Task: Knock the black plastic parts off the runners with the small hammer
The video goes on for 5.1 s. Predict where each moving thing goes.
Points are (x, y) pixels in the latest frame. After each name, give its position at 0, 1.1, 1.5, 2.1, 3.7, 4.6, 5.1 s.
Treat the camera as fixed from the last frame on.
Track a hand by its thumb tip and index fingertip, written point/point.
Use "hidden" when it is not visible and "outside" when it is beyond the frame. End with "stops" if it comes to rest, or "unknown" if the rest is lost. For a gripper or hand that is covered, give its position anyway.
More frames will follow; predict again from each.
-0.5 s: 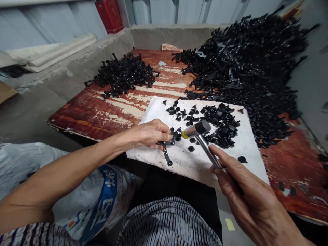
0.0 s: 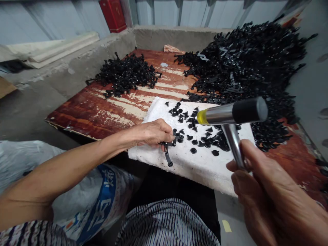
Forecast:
small hammer with yellow and black tips: hidden (221, 144) (218, 157) (234, 160) (226, 155) (234, 160) (234, 160)
black plastic lattice runner: (167, 146) (196, 167) (190, 158) (184, 147) (183, 145) (187, 153) (187, 153)
left hand: (173, 140)/(167, 144) (196, 164)/(187, 159) (204, 159)/(189, 158) (185, 146)/(180, 147) (184, 145)/(182, 144) (191, 145)/(189, 151) (190, 147)/(187, 152)

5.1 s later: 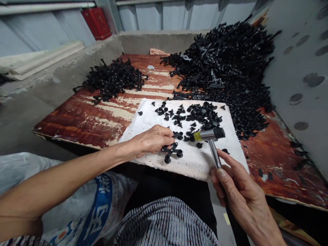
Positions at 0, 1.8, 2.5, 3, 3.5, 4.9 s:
small hammer with yellow and black tips: (214, 150) (210, 135) (199, 133) (186, 139) (197, 146) (205, 150)
black plastic lattice runner: (171, 148) (167, 146) (180, 155) (167, 151) (163, 148) (167, 146)
left hand: (174, 142)/(170, 147) (172, 142)/(166, 144) (178, 147)/(172, 151) (173, 144)/(169, 153) (169, 144)/(162, 152) (174, 145)/(167, 149)
right hand: (218, 168)/(212, 151) (221, 165)/(215, 135) (191, 149)/(193, 151) (190, 153)/(186, 154) (209, 166)/(200, 152) (212, 166)/(206, 150)

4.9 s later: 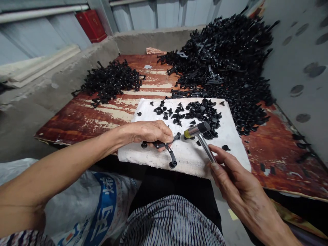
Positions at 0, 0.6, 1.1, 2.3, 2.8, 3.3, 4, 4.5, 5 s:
small hammer with yellow and black tips: (205, 147) (203, 132) (203, 131) hidden hidden hidden (220, 149) (219, 152) (236, 148)
black plastic lattice runner: hidden hidden hidden (177, 87) (198, 147) (183, 165) (181, 152) (174, 178) (186, 156)
left hand: (174, 144)/(167, 149) (171, 144)/(161, 145) (172, 145)/(161, 146) (171, 89)/(170, 87) (185, 147)/(185, 146) (169, 165)/(175, 168) (177, 145)/(179, 149) (176, 175)/(173, 179) (183, 158)/(180, 159)
right hand: (212, 163)/(205, 147) (220, 159)/(207, 131) (216, 162)/(204, 134) unknown

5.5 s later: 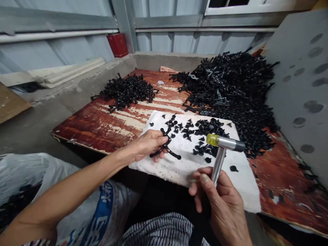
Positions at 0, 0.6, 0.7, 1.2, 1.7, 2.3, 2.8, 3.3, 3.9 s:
small hammer with yellow and black tips: (219, 161) (207, 160) (207, 160) (207, 160) (207, 161) (204, 151) (187, 138) (185, 139) (183, 137)
black plastic lattice runner: (165, 145) (166, 148) (164, 144) (165, 145) (165, 145) (165, 143) (164, 143) (164, 143) (174, 164)
left hand: (175, 140)/(167, 146) (170, 141)/(164, 146) (171, 139)/(163, 145) (171, 138)/(165, 145) (171, 139)/(164, 144) (171, 139)/(162, 142) (168, 141)/(162, 141) (170, 141)/(162, 143) (177, 161)/(168, 166)
right hand: (201, 171)/(199, 172) (192, 168)/(192, 171) (193, 167)/(192, 171) (193, 169)/(193, 171) (193, 168)/(192, 171) (200, 168)/(199, 151) (201, 161)/(188, 136) (201, 162)/(190, 136) (180, 151)/(182, 154)

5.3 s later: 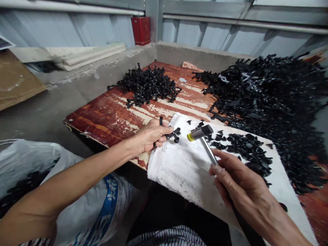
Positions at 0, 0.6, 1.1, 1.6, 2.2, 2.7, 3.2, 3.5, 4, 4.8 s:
small hammer with yellow and black tips: (208, 149) (211, 156) (209, 155) (209, 131) (196, 134) (197, 136) (208, 132) (211, 129) (228, 153) (226, 155)
black plastic lattice runner: (169, 134) (172, 132) (172, 131) (173, 132) (171, 132) (172, 132) (178, 142) (180, 139) (187, 137) (187, 137)
left hand: (172, 130)/(169, 127) (175, 130)/(172, 126) (174, 129)/(172, 126) (175, 131)/(174, 126) (174, 130)/(170, 127) (173, 131)/(171, 128) (181, 133)/(180, 134) (186, 132)/(183, 135) (191, 129)/(188, 131) (192, 130)/(188, 134)
right hand: (212, 165)/(205, 154) (217, 172)/(208, 161) (216, 172)/(207, 161) (215, 152)/(206, 129) (211, 152)/(198, 128) (210, 152)/(197, 132) (218, 149)/(203, 132) (218, 142)/(207, 126) (235, 167)/(224, 151) (232, 171)/(224, 154)

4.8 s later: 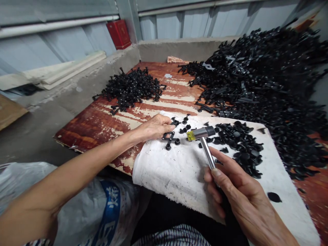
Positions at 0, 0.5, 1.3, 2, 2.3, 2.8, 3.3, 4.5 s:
small hammer with yellow and black tips: (207, 150) (207, 151) (200, 127) (189, 121) (193, 116) (209, 125) (196, 140) (213, 161)
black plastic lattice runner: (169, 136) (169, 136) (167, 135) (166, 136) (165, 140) (180, 144) (171, 143) (174, 144)
left hand: (174, 128)/(169, 133) (175, 128)/(170, 132) (171, 128)/(165, 132) (171, 128)/(165, 133) (172, 130)/(165, 135) (176, 139)/(167, 143) (173, 140)/(169, 148) (179, 139)/(171, 147)
right hand: (211, 167)/(207, 148) (213, 167)/(207, 149) (211, 148)/(198, 125) (199, 141)/(186, 117) (195, 134)/(186, 126) (198, 138)/(204, 142) (197, 153)/(193, 145) (218, 178)/(210, 165)

